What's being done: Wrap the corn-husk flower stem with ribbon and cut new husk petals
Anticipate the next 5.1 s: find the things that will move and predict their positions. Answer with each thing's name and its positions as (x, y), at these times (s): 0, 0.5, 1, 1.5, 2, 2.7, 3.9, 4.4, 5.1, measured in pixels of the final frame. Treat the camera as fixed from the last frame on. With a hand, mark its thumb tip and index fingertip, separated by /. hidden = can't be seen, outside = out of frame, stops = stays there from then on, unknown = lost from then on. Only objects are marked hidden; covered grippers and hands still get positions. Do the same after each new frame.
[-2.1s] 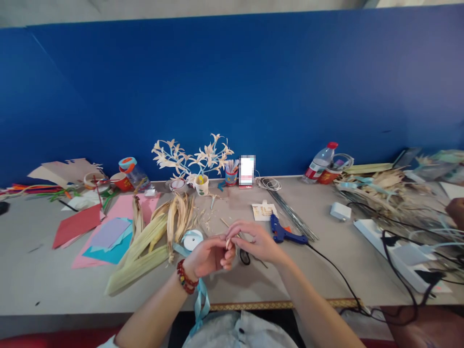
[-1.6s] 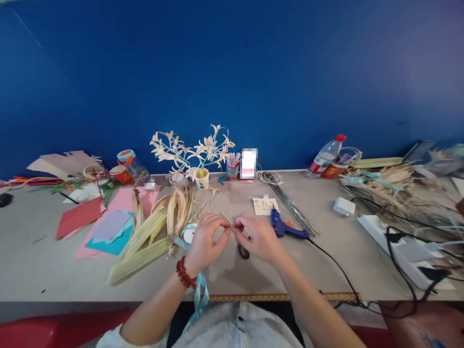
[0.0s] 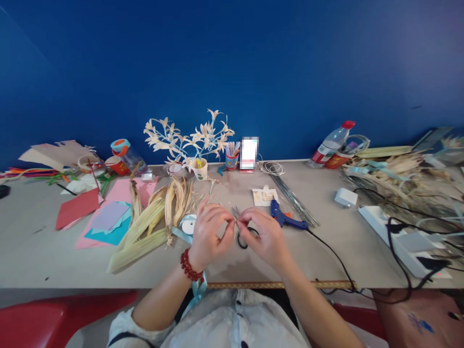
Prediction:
small corn-husk petal: (236, 221) (238, 221) (238, 220) (238, 222) (237, 223) (235, 226) (239, 238) (231, 193) (228, 183)
left hand: (229, 224)/(234, 225) (229, 224)/(232, 228) (227, 224)/(231, 227) (226, 225)/(229, 228) (227, 224)/(231, 227) (230, 227)/(234, 225) (226, 234)/(236, 232) (218, 224)/(225, 220) (218, 231)/(225, 227)
right hand: (241, 223)/(241, 226) (254, 219)/(252, 222) (252, 220)/(249, 221) (250, 222)/(248, 222) (244, 225)/(242, 224) (241, 226)/(241, 228) (244, 230)/(242, 241) (233, 195)/(234, 197) (233, 183)/(230, 183)

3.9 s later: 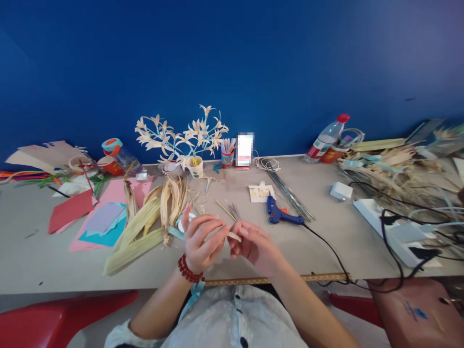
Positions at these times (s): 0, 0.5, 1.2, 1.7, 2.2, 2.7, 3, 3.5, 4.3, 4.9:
black-handled scissors: (236, 215) (236, 215) (236, 215) (227, 217) (250, 224) (268, 228) (281, 241) stops
small corn-husk petal: (234, 236) (227, 191) (224, 181) (219, 184) hidden hidden hidden hidden hidden hidden
left hand: (221, 233)/(231, 230) (214, 223)/(221, 218) (214, 229)/(221, 225) (231, 253)/(236, 254) (225, 225)/(231, 226) (246, 278)/(252, 237) (227, 244)/(221, 213) (226, 241)/(216, 213) (172, 215)/(174, 209) (164, 209)/(161, 208)
right hand: (239, 228)/(237, 238) (229, 193)/(230, 195) (229, 181)/(227, 180) (235, 219)/(236, 213) (257, 230)/(251, 223) (268, 246)/(260, 237) (249, 249)/(244, 235) (257, 248)/(252, 238) (233, 250)/(227, 248) (234, 250)/(228, 250)

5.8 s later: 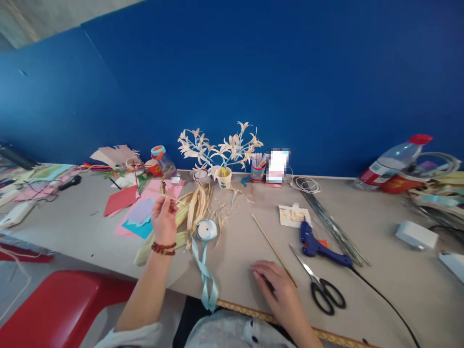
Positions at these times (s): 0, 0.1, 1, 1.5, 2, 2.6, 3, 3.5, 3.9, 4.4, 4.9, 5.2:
black-handled scissors: (318, 282) (318, 282) (318, 282) (318, 282) (318, 282) (318, 282) (318, 282) (318, 282) (318, 282) (320, 286) (329, 297) (294, 289)
pale tapered corn-husk strip: (171, 198) (175, 203) (237, 249) (236, 246) (239, 250) (241, 245) (255, 241) (260, 242) (244, 236) (242, 235) (240, 233) (246, 232)
left hand: (174, 196)/(176, 197) (182, 209)/(183, 209) (237, 250)/(239, 256) (239, 253)/(238, 263) (237, 252)/(238, 262) (249, 261)/(247, 264) (252, 265)/(249, 270) (255, 268)/(253, 266) (244, 257)/(243, 260) (245, 255)/(243, 253) (242, 251)/(242, 252) (244, 251)/(245, 256)
right hand: (258, 274)/(251, 272) (255, 271)/(248, 268) (249, 252)/(247, 260) (244, 259)/(248, 268) (245, 262)/(248, 269) (251, 260)/(252, 271) (256, 257)/(256, 266) (259, 258)/(260, 265) (295, 271)/(294, 271) (329, 299)/(332, 295) (349, 318)/(348, 316) (298, 301)/(300, 306)

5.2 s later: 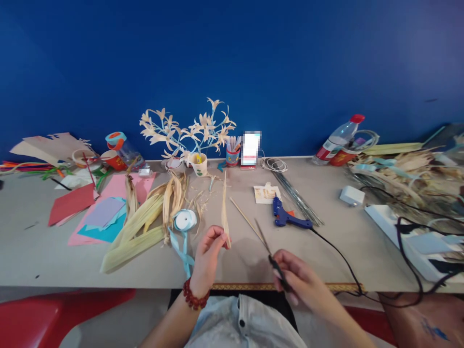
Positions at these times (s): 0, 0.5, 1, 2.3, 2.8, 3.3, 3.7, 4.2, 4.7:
black-handled scissors: (271, 258) (246, 261) (246, 259) (249, 257) (252, 260) (253, 259) stops
pale tapered corn-husk strip: (225, 216) (230, 217) (232, 216) (242, 224) (244, 227) (248, 230) (249, 228) (251, 240) (249, 239)
left hand: (225, 234)/(226, 239) (230, 238)/(231, 246) (233, 239)/(233, 246) (238, 243)/(235, 249) (240, 245)/(236, 250) (240, 243)/(235, 249) (234, 233)/(231, 238) (236, 233)/(231, 235) (238, 231)/(239, 237)
right hand: (274, 267)/(276, 271) (246, 270)/(250, 272) (244, 268)/(252, 272) (250, 270)/(254, 270) (257, 273)/(257, 270) (253, 271)/(259, 271) (251, 269)/(258, 269) stops

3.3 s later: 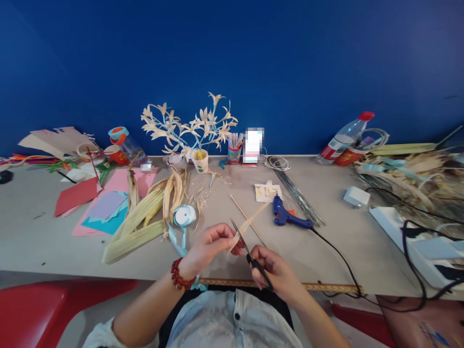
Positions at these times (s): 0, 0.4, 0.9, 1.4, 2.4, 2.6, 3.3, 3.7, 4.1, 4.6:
black-handled scissors: (249, 255) (248, 253) (249, 255) (249, 253) (248, 253) (247, 253) (250, 253) (248, 252) (247, 246) (233, 233)
pale tapered corn-husk strip: (245, 226) (246, 224) (247, 236) (246, 236) (247, 241) (246, 240) (248, 241) (245, 236) (243, 230) (222, 216)
left hand: (236, 239)/(232, 245) (231, 229)/(228, 234) (233, 229)/(228, 231) (235, 228)/(236, 233) (236, 227)/(237, 236) (235, 226)/(236, 235) (237, 228)/(240, 235) (237, 226)/(238, 234) (234, 221)/(235, 228) (222, 213)/(224, 222)
right hand: (249, 267)/(256, 267) (246, 265)/(255, 265) (250, 266)/(256, 265) (246, 265)/(254, 264) (246, 264)/(255, 265) (246, 265)/(256, 265) (250, 268)/(260, 265) (247, 265)/(257, 263) (245, 256)/(255, 255) (237, 232)/(236, 242)

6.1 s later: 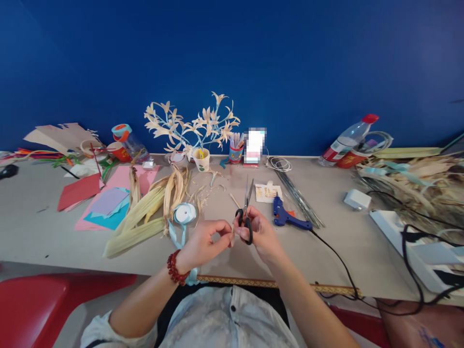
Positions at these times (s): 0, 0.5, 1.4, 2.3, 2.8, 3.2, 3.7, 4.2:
black-handled scissors: (245, 211) (248, 210) (236, 242) (234, 242) (235, 242) (238, 239) (250, 221) (249, 226)
pale tapered corn-husk strip: (233, 232) (232, 236) (229, 222) (228, 221) (228, 221) (226, 220) (235, 236) (232, 229)
left hand: (232, 235)/(231, 244) (233, 238)/(228, 246) (227, 223)/(228, 229) (226, 223)/(229, 230) (226, 223)/(229, 230) (226, 221)/(229, 230) (233, 236)/(231, 241) (234, 231)/(231, 233)
right hand: (235, 229)/(243, 220) (236, 231)/(241, 220) (235, 257)/(238, 253) (231, 256)/(238, 253) (232, 255)/(240, 253) (233, 248)/(244, 250) (235, 237)/(245, 227) (234, 239)/(243, 232)

